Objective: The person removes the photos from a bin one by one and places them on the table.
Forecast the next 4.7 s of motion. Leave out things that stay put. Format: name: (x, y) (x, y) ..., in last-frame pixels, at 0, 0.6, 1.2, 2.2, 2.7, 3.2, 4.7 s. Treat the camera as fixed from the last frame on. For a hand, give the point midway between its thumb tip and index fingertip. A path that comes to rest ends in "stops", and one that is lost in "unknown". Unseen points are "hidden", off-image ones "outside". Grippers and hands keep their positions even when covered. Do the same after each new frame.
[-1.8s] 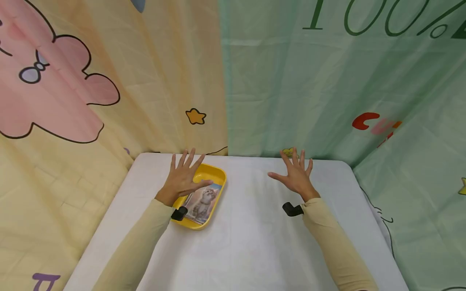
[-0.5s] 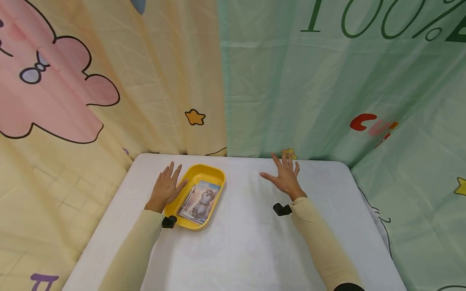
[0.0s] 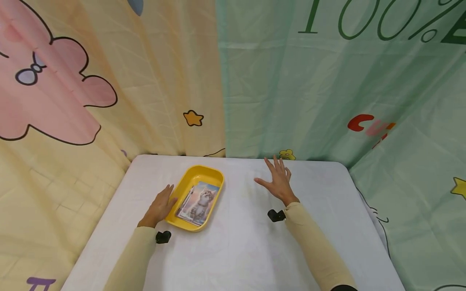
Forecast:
yellow plastic bin: (196, 198) (197, 198) (199, 200) (212, 205) (215, 206) (216, 208) (218, 210)
photo of a kitten against a pastel sky: (198, 203) (198, 203) (201, 205) (217, 209) (219, 210) (221, 213) (222, 215)
left hand: (172, 193) (170, 197) (171, 200) (186, 209) (189, 213) (191, 215) (202, 221)
right hand: (260, 169) (256, 176) (254, 178) (258, 177) (261, 177) (261, 177) (224, 193)

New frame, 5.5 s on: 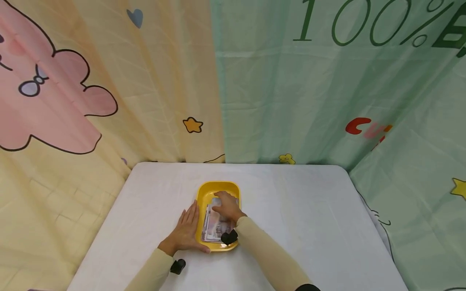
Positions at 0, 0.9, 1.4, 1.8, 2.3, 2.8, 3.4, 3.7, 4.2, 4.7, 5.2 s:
photo of a kitten against a pastel sky: (221, 220) (218, 226) (218, 227) (218, 226) (217, 224) (217, 224) (218, 226) (217, 226) (218, 226) (225, 211) (253, 191)
right hand: (212, 202) (209, 212) (211, 212) (211, 207) (211, 204) (211, 205) (212, 204) (217, 208) (219, 209) (230, 193) (257, 172)

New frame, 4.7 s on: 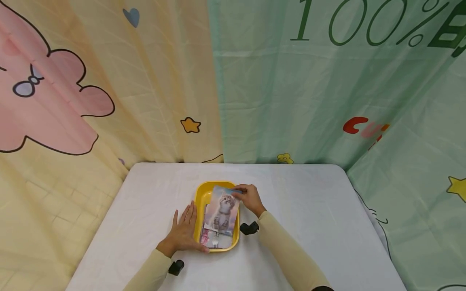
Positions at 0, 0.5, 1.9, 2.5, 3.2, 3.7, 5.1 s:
photo of a kitten against a pastel sky: (223, 211) (251, 190) (259, 194) stops
photo of a gray cartoon cat with pink flowers: (218, 237) (218, 237) (218, 237) (218, 237) (215, 227) (213, 228) (221, 218)
right hand: (229, 193) (255, 172) (239, 183) (213, 201) (210, 210) (208, 211) (223, 198)

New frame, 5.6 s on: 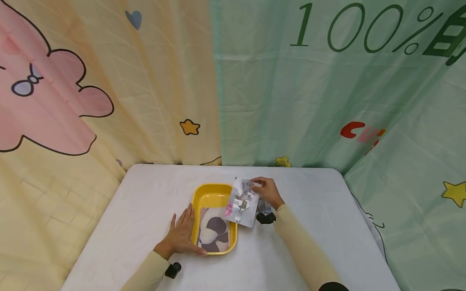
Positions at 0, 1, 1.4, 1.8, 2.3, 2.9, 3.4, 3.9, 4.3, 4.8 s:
photo of a gray cartoon cat with pink flowers: (242, 202) (286, 196) stops
right hand: (250, 184) (288, 180) (283, 182) (264, 188) (240, 194) (219, 202) (208, 208) (206, 216) (206, 215) (210, 212)

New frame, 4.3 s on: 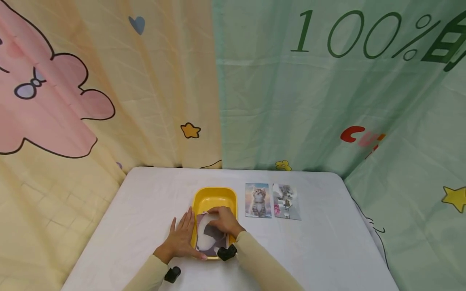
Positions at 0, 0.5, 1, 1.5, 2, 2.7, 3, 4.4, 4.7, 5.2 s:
photo of a plush panda: (212, 234) (212, 233) (216, 229) (221, 223) (239, 210) (284, 205) (312, 202) (317, 209) stops
right hand: (206, 219) (211, 215) (218, 209) (226, 202) (244, 190) (289, 186) (317, 184) (290, 185) (272, 189) (248, 195)

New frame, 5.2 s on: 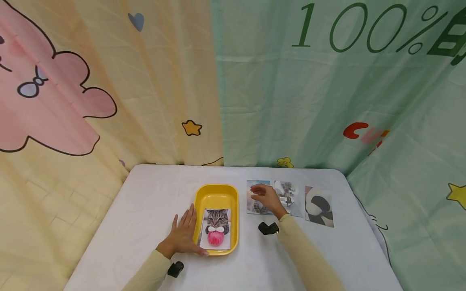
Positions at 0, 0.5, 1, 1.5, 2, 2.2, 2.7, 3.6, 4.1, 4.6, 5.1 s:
photo of a tabby cat with pink yarn: (216, 230) (216, 230) (215, 230) (214, 232) (214, 233) (213, 231) (212, 226) (247, 214) (259, 229) (258, 237) (257, 237)
right hand: (250, 193) (224, 201) (209, 212) (207, 221) (211, 214) (214, 215) (216, 210) (252, 196) (264, 211) (261, 220) (258, 212)

